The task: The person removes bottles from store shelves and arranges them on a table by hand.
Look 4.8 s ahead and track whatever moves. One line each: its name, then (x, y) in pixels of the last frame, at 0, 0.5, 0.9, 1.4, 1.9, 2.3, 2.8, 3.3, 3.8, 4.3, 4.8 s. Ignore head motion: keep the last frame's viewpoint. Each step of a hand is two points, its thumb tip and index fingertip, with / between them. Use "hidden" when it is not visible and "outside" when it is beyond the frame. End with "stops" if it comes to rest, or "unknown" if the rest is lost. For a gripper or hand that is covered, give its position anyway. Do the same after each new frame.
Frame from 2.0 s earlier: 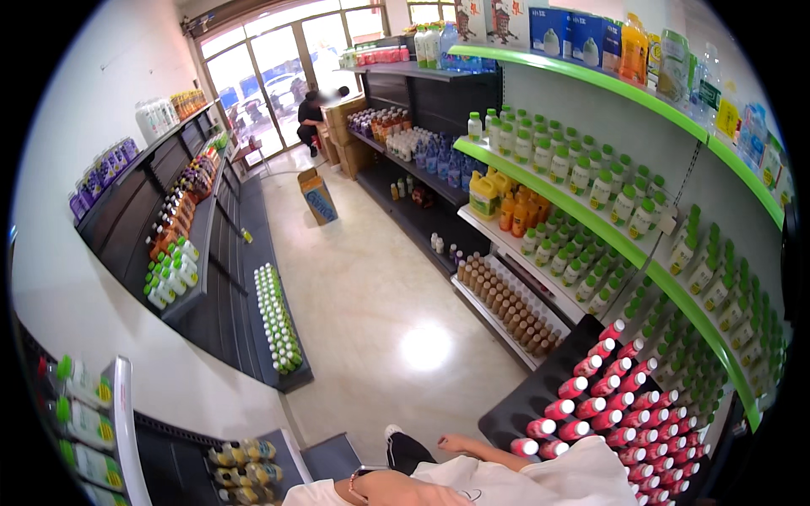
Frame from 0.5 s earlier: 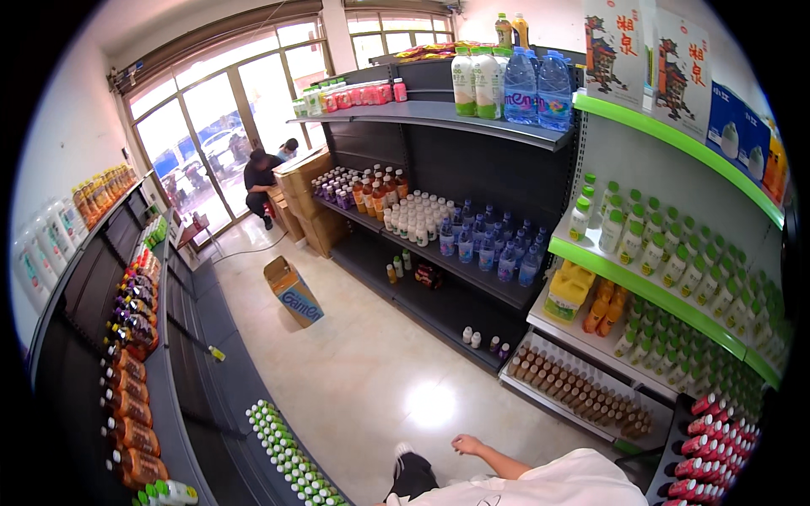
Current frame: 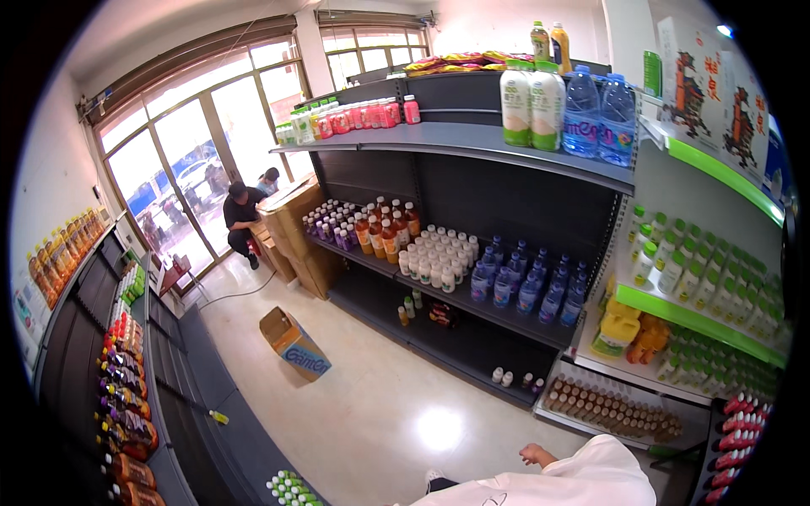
pink drink bottle with white cap: (386, 114) (386, 114) (386, 114) (386, 114) (385, 114) (366, 105) (367, 205) (417, 334) (485, 438) outside outside
left hand: (397, 492)/(399, 496) (394, 431)/(398, 433) (397, 292)/(402, 291) (369, 134)/(372, 129) (387, 100)/(384, 96) (365, 102)/(360, 93) (348, 204)/(343, 178) (405, 318)/(436, 319) (509, 439)/(533, 452) outside unknown
right hand: (517, 453)/(519, 457) (442, 420)/(444, 424) (395, 317)/(394, 316) (364, 182)/(363, 177) (362, 130)/(369, 124) (358, 129)/(371, 112) (356, 199)/(368, 180) (384, 317)/(415, 311) (488, 436)/(508, 417) outside unknown

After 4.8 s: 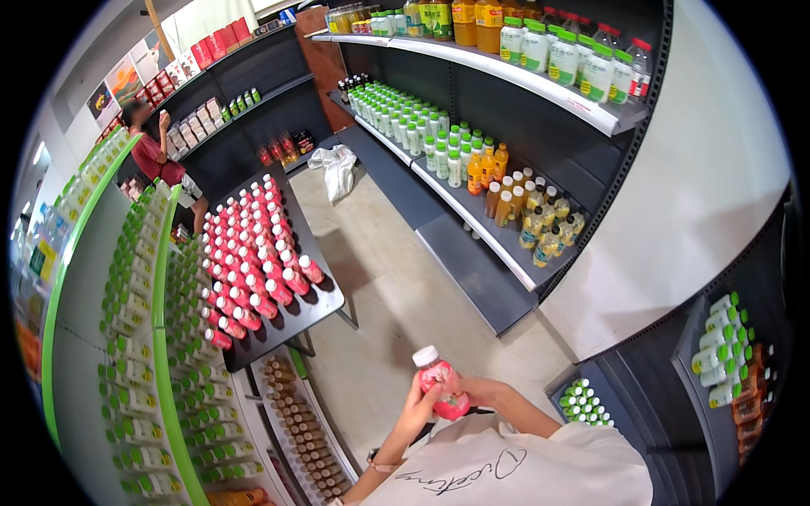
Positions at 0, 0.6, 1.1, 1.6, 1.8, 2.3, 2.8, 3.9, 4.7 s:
pink drink bottle with white cap: (442, 385) (414, 265) (365, 183) (340, 166) (324, 147) (303, 149) (250, 151) (210, 211) (210, 210)
left hand: (437, 386)/(434, 370) (412, 253)/(414, 257) (365, 182)/(366, 184) (340, 163)/(341, 170) (324, 144)/(323, 151) (299, 154)/(305, 156) (253, 154)/(251, 160) (217, 206)/(218, 212) (247, 168)/(247, 173)
right hand: (444, 385)/(426, 387) (416, 255)/(408, 273) (368, 173)/(361, 190) (341, 162)/(338, 175) (325, 146)/(324, 158) (303, 151)/(305, 161) (259, 156)/(254, 159) (218, 217)/(211, 218) (248, 178)/(244, 183)

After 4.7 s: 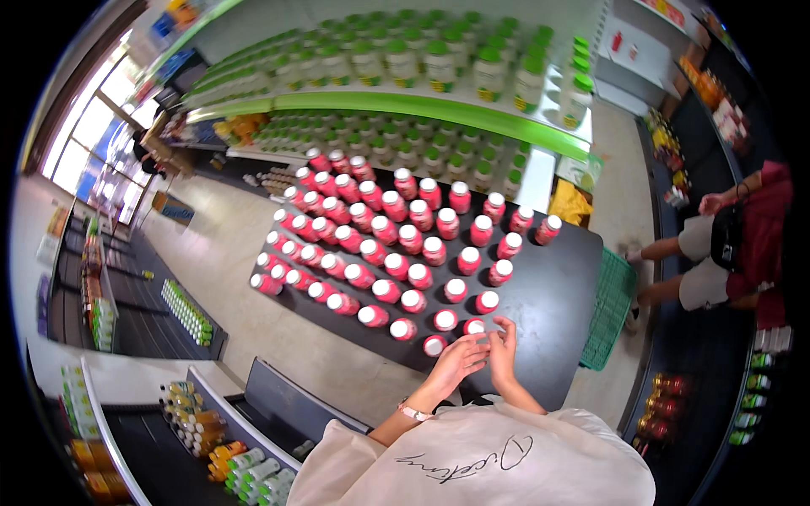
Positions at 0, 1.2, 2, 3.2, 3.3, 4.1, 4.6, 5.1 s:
left hand: (471, 342)/(484, 338) (266, 389)/(275, 381) (208, 318)/(210, 316) (170, 219)/(173, 218) (170, 220)/(173, 218) (157, 190)/(160, 188) (163, 184)/(166, 184) (157, 156)/(160, 154)
right hand: (490, 333)/(495, 319) (254, 382)/(250, 379) (195, 313)/(195, 314) (159, 222)/(164, 225) (159, 222)/(165, 225) (151, 190)/(154, 192) (161, 180)/(163, 182) (153, 155)/(154, 155)

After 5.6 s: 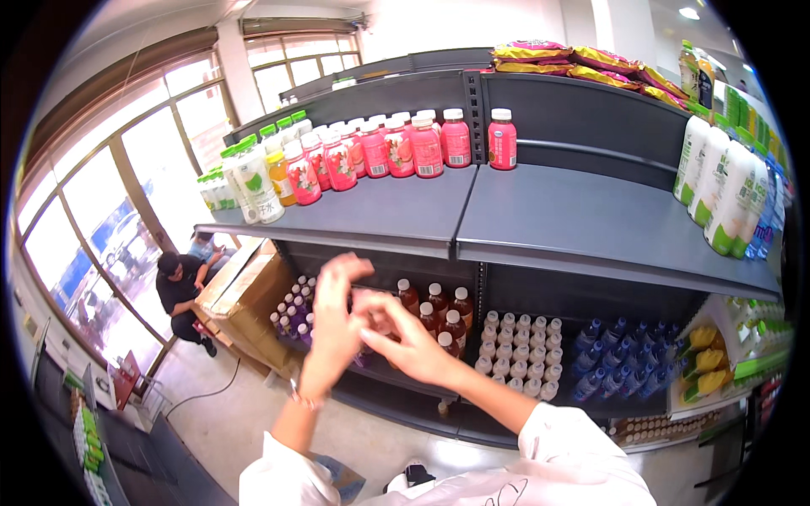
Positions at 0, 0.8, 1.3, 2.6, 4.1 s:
pink drink bottle with white cap: (302, 175) (300, 174) (325, 183) outside hidden
left hand: (365, 298)/(364, 268) (312, 168)/(274, 146) (335, 185)/(338, 181) unknown
right hand: (365, 335)/(360, 311) (341, 233)/(346, 210) (257, 399)/(251, 377) unknown

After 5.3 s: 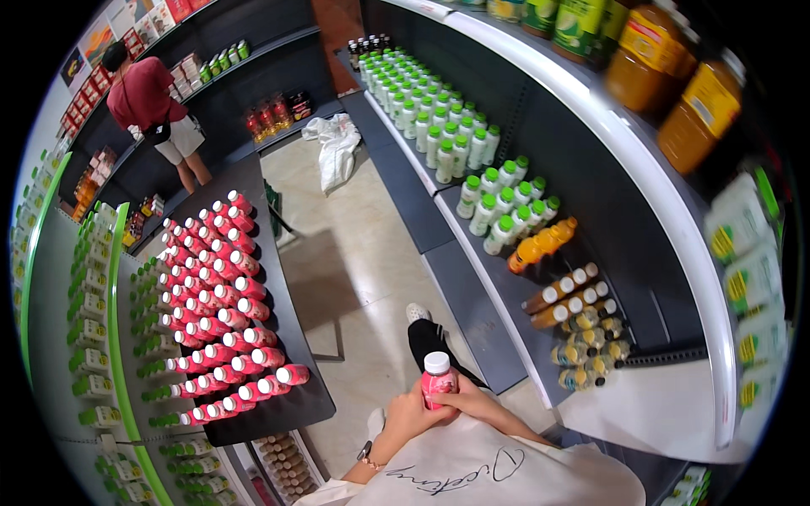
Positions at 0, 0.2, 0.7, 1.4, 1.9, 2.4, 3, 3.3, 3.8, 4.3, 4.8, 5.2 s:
pink drink bottle with white cap: (439, 382) (399, 307) (345, 209) (244, 172) (207, 181) (189, 206) (184, 221) stops
left hand: (453, 407)/(429, 382) (423, 335)/(397, 315) (370, 233)/(348, 230) (263, 181)/(251, 187) (224, 189)/(210, 195) (197, 214)/(197, 223) (190, 218)/(193, 230) (195, 202)/(199, 205) (237, 206)/(237, 207) (310, 235)/(307, 241) (319, 318)/(321, 325) (294, 371)/(293, 388)
right hand: (431, 396)/(429, 371) (392, 324)/(391, 306) (343, 223)/(345, 220) (249, 182)/(251, 181) (215, 190)/(212, 187) (197, 212)/(190, 211) (195, 225)/(186, 226) (206, 208)/(201, 210) (217, 201)/(215, 203) (304, 231)/(298, 245) (316, 311)/(309, 327) (308, 363)/(291, 384)

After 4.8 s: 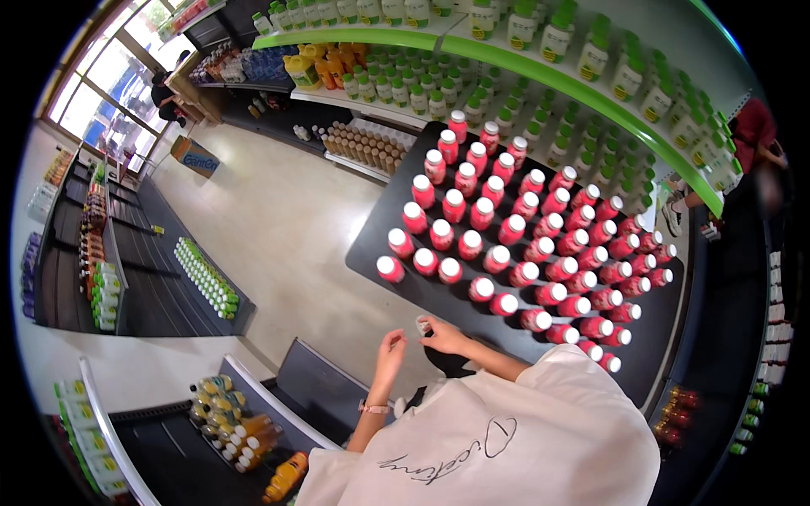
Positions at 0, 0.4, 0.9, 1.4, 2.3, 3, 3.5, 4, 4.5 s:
pink drink bottle with white cap: (391, 268) (387, 264) (409, 360) (484, 431) (675, 357) (655, 302) stops
left hand: (403, 341)/(404, 333) (395, 273)/(386, 256) (417, 360)/(401, 353) (495, 426)/(476, 411) (667, 362)/(668, 341) (645, 328)/(637, 311) (595, 390)/(593, 380) (477, 425)/(475, 413) (432, 393)/(435, 383)
right hand: (420, 341)/(421, 319) (392, 290)/(396, 256) (422, 370)/(409, 346) (483, 438)/(479, 410) (646, 364)/(658, 343) (639, 309)/(649, 292) (596, 363)/(603, 356) (500, 392)/(499, 381) (456, 389)/(456, 377)

